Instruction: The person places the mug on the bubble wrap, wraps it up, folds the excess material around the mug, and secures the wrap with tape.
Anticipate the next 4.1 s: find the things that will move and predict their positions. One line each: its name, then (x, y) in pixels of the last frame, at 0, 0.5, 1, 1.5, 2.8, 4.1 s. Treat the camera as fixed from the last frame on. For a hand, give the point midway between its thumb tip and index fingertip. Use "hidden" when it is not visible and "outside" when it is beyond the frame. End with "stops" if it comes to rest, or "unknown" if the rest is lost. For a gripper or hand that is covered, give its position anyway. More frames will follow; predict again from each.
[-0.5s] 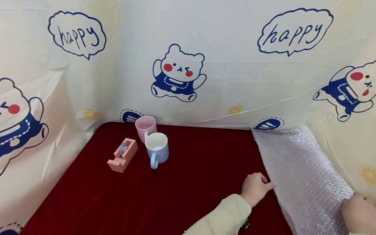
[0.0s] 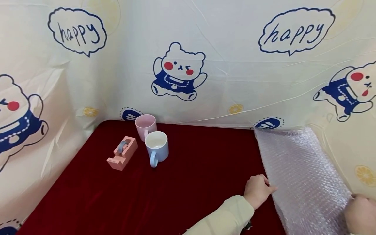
bubble wrap sheet: (306, 180) (305, 179) (304, 179) (305, 179) (299, 179) (283, 176)
left hand: (270, 189) (267, 188) (267, 187) (266, 185) (258, 181) (235, 164)
right hand: (353, 203) (352, 200) (356, 199) (351, 195) (344, 188) (321, 181)

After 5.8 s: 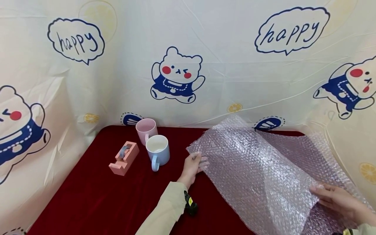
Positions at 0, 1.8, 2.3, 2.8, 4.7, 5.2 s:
bubble wrap sheet: (257, 174) (244, 174) (235, 170) (231, 168) (220, 169) (220, 169)
left hand: (195, 153) (179, 169) (176, 171) (173, 173) (167, 184) (154, 178)

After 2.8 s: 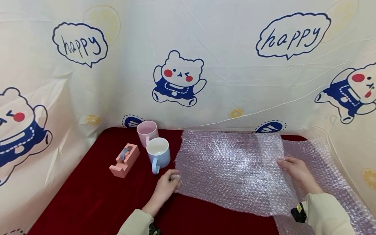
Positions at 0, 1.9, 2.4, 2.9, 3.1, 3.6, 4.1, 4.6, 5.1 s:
bubble wrap sheet: (231, 171) (221, 172) stops
left hand: (174, 176) (168, 187) (155, 181) (145, 165) (146, 163) (149, 162) stops
right hand: (275, 159) (267, 169) unknown

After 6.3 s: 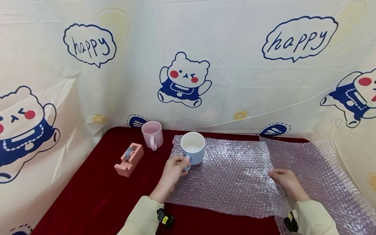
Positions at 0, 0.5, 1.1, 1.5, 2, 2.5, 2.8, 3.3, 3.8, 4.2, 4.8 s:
light blue mug: (193, 148) (206, 154) (213, 156) stops
left hand: (183, 160) (196, 165) (203, 168) (203, 169) (203, 168) (202, 168) (203, 167) (195, 164) (161, 155) (155, 156) (159, 156)
right hand: (265, 172) (262, 171) (260, 171) (259, 170) (256, 171) (255, 171) (256, 171) (255, 171) (256, 171) (259, 176) (261, 190)

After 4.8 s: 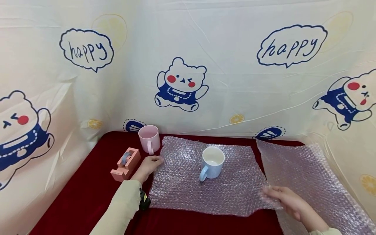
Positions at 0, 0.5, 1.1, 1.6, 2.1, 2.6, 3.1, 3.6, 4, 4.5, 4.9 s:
bubble wrap sheet: (210, 180) (210, 180) (204, 177) (193, 173) (193, 172) (192, 172) stops
left hand: (156, 160) (156, 158) (158, 155) (158, 154) (158, 154) (158, 154) (158, 154) (158, 154) (158, 154) stops
right hand: (258, 192) (255, 190) (245, 166) (228, 151) (221, 147) (211, 163) (206, 168) (206, 167) (208, 171) stops

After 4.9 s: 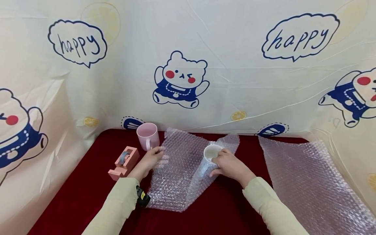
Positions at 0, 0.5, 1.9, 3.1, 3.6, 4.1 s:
bubble wrap sheet: (191, 169) (191, 169) (202, 178) (202, 176) (205, 175) (205, 177)
left hand: (158, 151) (163, 147) (213, 157) (213, 156) (213, 156) (214, 161)
right hand: (208, 174) (208, 173) (202, 167) (208, 167) (216, 163) (213, 162)

